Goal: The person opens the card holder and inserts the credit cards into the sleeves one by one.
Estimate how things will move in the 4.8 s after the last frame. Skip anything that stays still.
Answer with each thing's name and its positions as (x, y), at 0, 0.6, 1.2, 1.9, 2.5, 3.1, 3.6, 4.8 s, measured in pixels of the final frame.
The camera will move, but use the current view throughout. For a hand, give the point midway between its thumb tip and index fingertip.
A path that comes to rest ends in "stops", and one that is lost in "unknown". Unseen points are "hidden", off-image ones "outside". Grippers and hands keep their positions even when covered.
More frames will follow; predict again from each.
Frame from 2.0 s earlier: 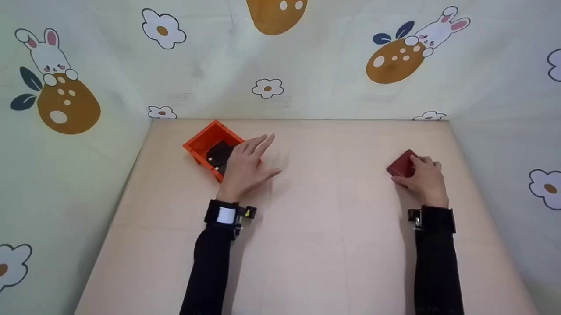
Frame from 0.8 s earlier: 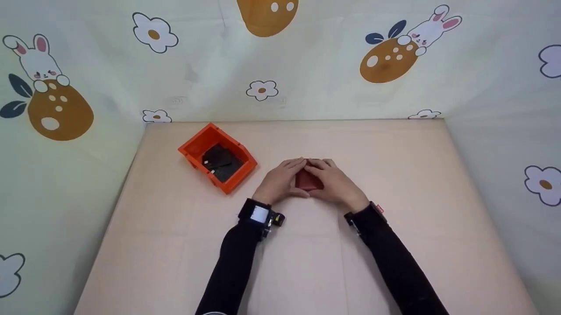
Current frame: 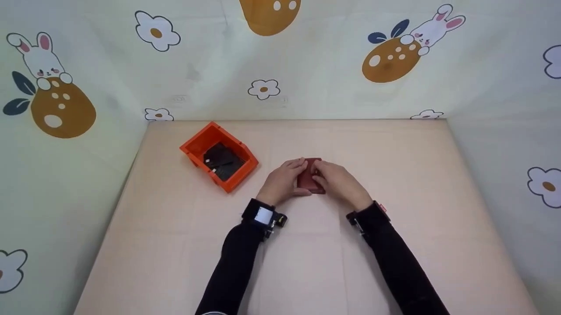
right hand: (309, 177) (316, 174) (339, 177) (339, 177) (341, 177) (344, 178) (344, 179) (341, 175)

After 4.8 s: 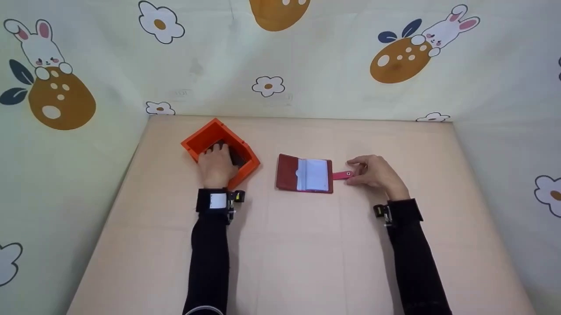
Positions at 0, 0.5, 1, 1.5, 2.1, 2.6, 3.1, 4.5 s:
black credit card: hidden hidden hidden hidden hidden (235, 153) (229, 148) (264, 147)
left hand: (226, 161) (224, 163) (228, 157) (229, 158) (227, 157) (236, 155) (233, 146) (262, 137)
right hand: (344, 176) (344, 175) (345, 175) (346, 174) (345, 174) (345, 174) (345, 175) (320, 173)

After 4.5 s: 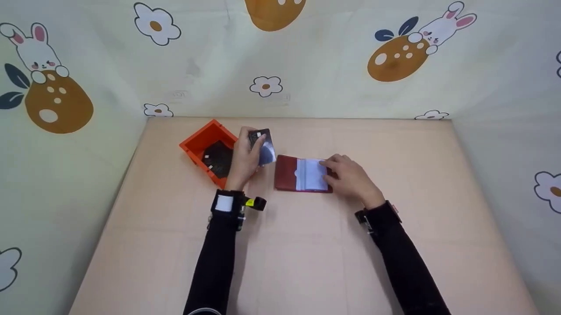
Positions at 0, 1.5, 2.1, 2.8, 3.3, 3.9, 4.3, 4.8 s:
black credit card: (262, 147) (298, 171) (310, 174) (320, 176) (319, 175) stops
left hand: (260, 137) (295, 162) (304, 171) (312, 174) (309, 176) (294, 180) stops

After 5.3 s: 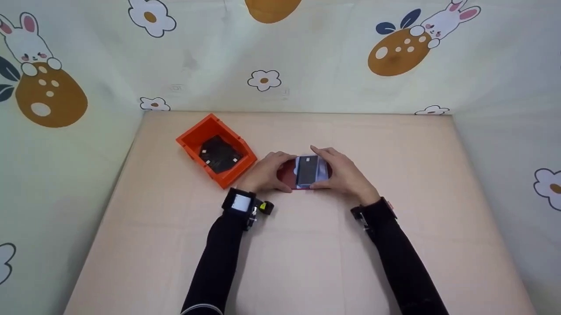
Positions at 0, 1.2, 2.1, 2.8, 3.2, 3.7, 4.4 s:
black credit card: (308, 170) (291, 173) stops
left hand: (292, 176) (291, 177) (233, 131) (224, 159) (223, 158) (225, 153) (229, 156)
right hand: (307, 170) (302, 178) (318, 180) stops

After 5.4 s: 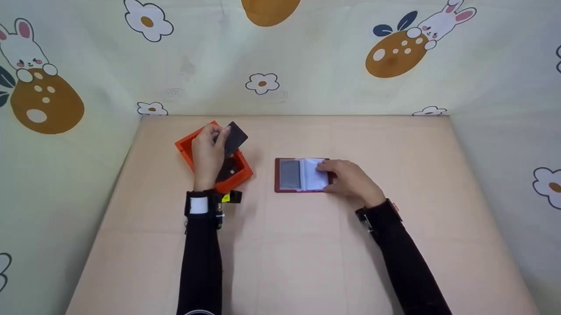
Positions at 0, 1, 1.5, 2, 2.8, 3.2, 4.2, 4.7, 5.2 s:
black credit card: (232, 139) (266, 147) (288, 157) (301, 161) (312, 169) (322, 165) (309, 175) stops
left hand: (224, 133) (259, 143) (282, 155) (294, 159) (306, 168) (291, 178) stops
right hand: (317, 182) (316, 182) (317, 182) (316, 155) (312, 163) (321, 160) (310, 176) stops

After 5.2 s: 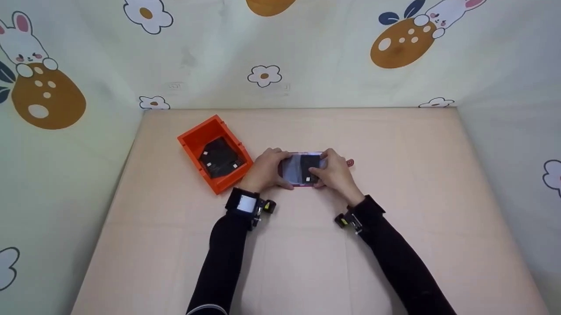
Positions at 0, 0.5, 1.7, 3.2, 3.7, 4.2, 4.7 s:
black credit card: (310, 169) (309, 169) (294, 169) stops
left hand: (291, 174) (291, 174) (292, 175) (275, 140) (228, 155) (225, 160) (227, 160)
right hand: (312, 167) (310, 167) (297, 173) (322, 171) stops

